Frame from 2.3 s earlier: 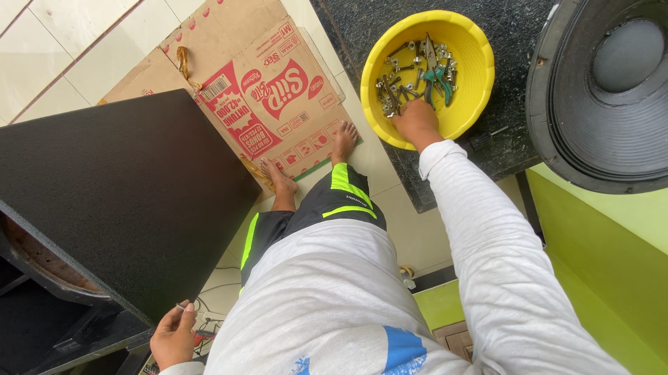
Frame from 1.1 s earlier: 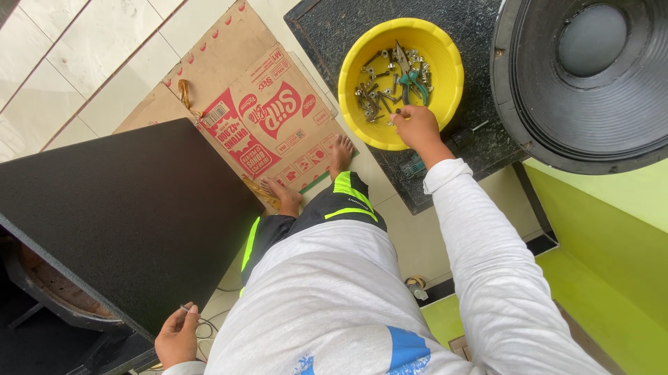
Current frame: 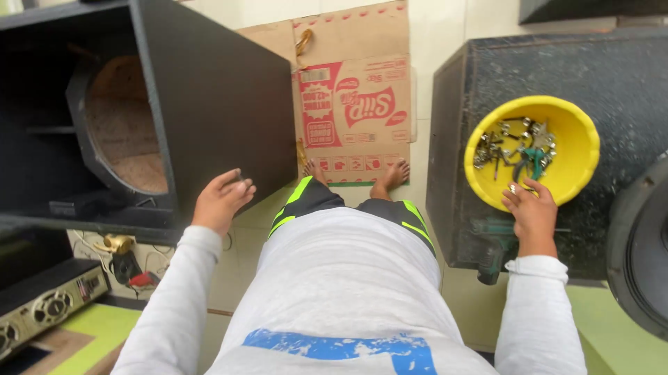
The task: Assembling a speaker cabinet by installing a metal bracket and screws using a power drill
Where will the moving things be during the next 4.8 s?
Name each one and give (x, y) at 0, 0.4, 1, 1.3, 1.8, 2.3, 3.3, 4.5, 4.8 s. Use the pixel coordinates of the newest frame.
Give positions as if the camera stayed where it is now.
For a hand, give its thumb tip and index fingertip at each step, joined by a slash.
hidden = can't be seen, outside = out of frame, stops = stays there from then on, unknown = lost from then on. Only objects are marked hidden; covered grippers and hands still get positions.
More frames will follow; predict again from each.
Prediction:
silver bolt: (240, 178) (137, 174) (179, 176) (148, 162) (134, 149) (252, 193) hidden hidden hidden
small silver T-nut: (514, 189) (498, 210) hidden hidden hidden hidden (253, 159) (361, 190) (385, 201)
dark bolt: hidden hidden hidden hidden hidden hidden (265, 160) (366, 198) (392, 207)
left hand: (244, 186)/(239, 173) (142, 178)/(133, 165) (170, 174)/(177, 171) (141, 165)/(147, 160) (130, 152)/(133, 148) (246, 188)/(248, 181) (255, 170)/(259, 153) (356, 196)/(364, 185) (384, 208)/(391, 198)
right hand: (515, 185)/(524, 180) (501, 207)/(510, 203) (429, 246)/(436, 232) (366, 223)/(379, 218) (363, 221)/(375, 214) (404, 226)/(416, 223) (254, 164)/(262, 154) (348, 197)/(361, 188) (380, 205)/(382, 203)

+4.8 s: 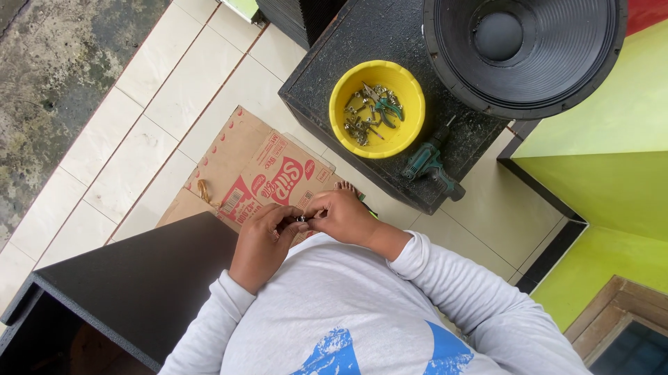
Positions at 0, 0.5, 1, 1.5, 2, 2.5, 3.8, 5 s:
small silver T-nut: (302, 219) (352, 180) (374, 165) (384, 145) (383, 143) (386, 144) hidden hidden
dark bolt: (310, 218) (360, 180) (382, 167) (393, 147) (392, 147) (395, 149) (330, 189) outside
left hand: (304, 223)/(300, 213) (356, 184)/(350, 175) (380, 168)/(373, 161) (389, 149)/(382, 144) (385, 148)/(380, 145) (389, 146)/(383, 146) (335, 192)/(332, 182) outside
right hand: (304, 224)/(305, 223) (352, 187)/(354, 191) (375, 172)/(375, 173) (389, 149)/(385, 149) (390, 147)/(386, 143) (393, 151)/(392, 146) (363, 182)/(361, 183) outside

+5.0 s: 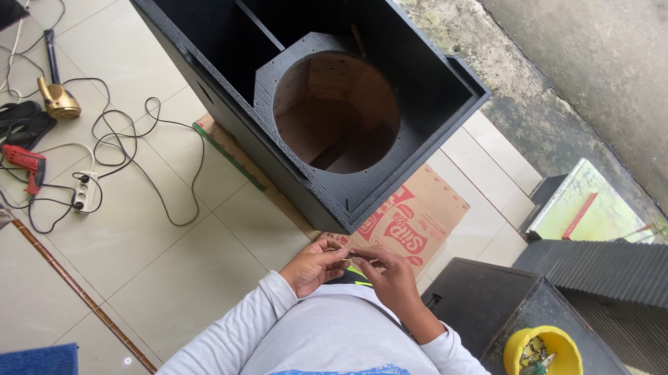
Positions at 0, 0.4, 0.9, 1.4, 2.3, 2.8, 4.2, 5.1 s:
dark bolt: (349, 253) (309, 213) (257, 64) (282, 74) (336, 95) (345, 103) (347, 54) (360, 49)
metal hex key: hidden (278, 147) (278, 147) (284, 147) (354, 91) (365, 99) (415, 108) (415, 108)
left hand: (345, 252)/(340, 249) (318, 230)/(310, 221) (261, 68)/(262, 60) (261, 62)/(263, 60) (335, 95)/(342, 93) (341, 99)/(346, 100) (342, 56)/(344, 54) (353, 31)/(346, 60)
right hand: (355, 260)/(351, 251) (313, 207)/(310, 201) (327, 155)/(329, 153) (290, 152)/(293, 152) (347, 104)/(355, 99) (354, 111)/(362, 113) (374, 66)/(373, 67) (378, 41)/(378, 48)

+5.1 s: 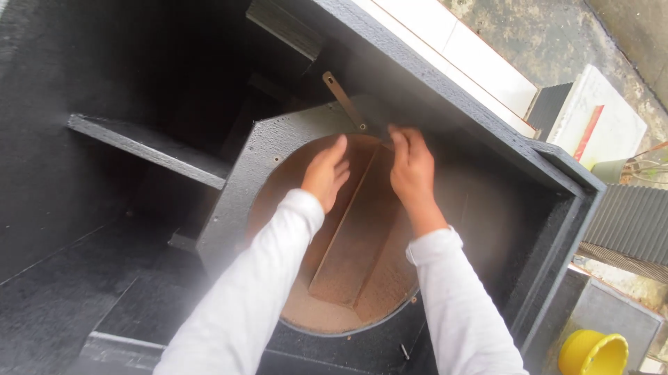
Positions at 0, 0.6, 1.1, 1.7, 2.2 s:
dark bolt: (367, 156) (368, 124) (383, 123) hidden hidden
left hand: (347, 133)/(333, 148) (360, 110)/(359, 125) (363, 114)/(361, 121) (359, 116)/(364, 125) (362, 117)/(366, 125)
right hand: (396, 132)/(393, 132) (375, 127)/(376, 127) (393, 119)/(395, 118) (361, 131)/(374, 127) (365, 129)/(381, 137)

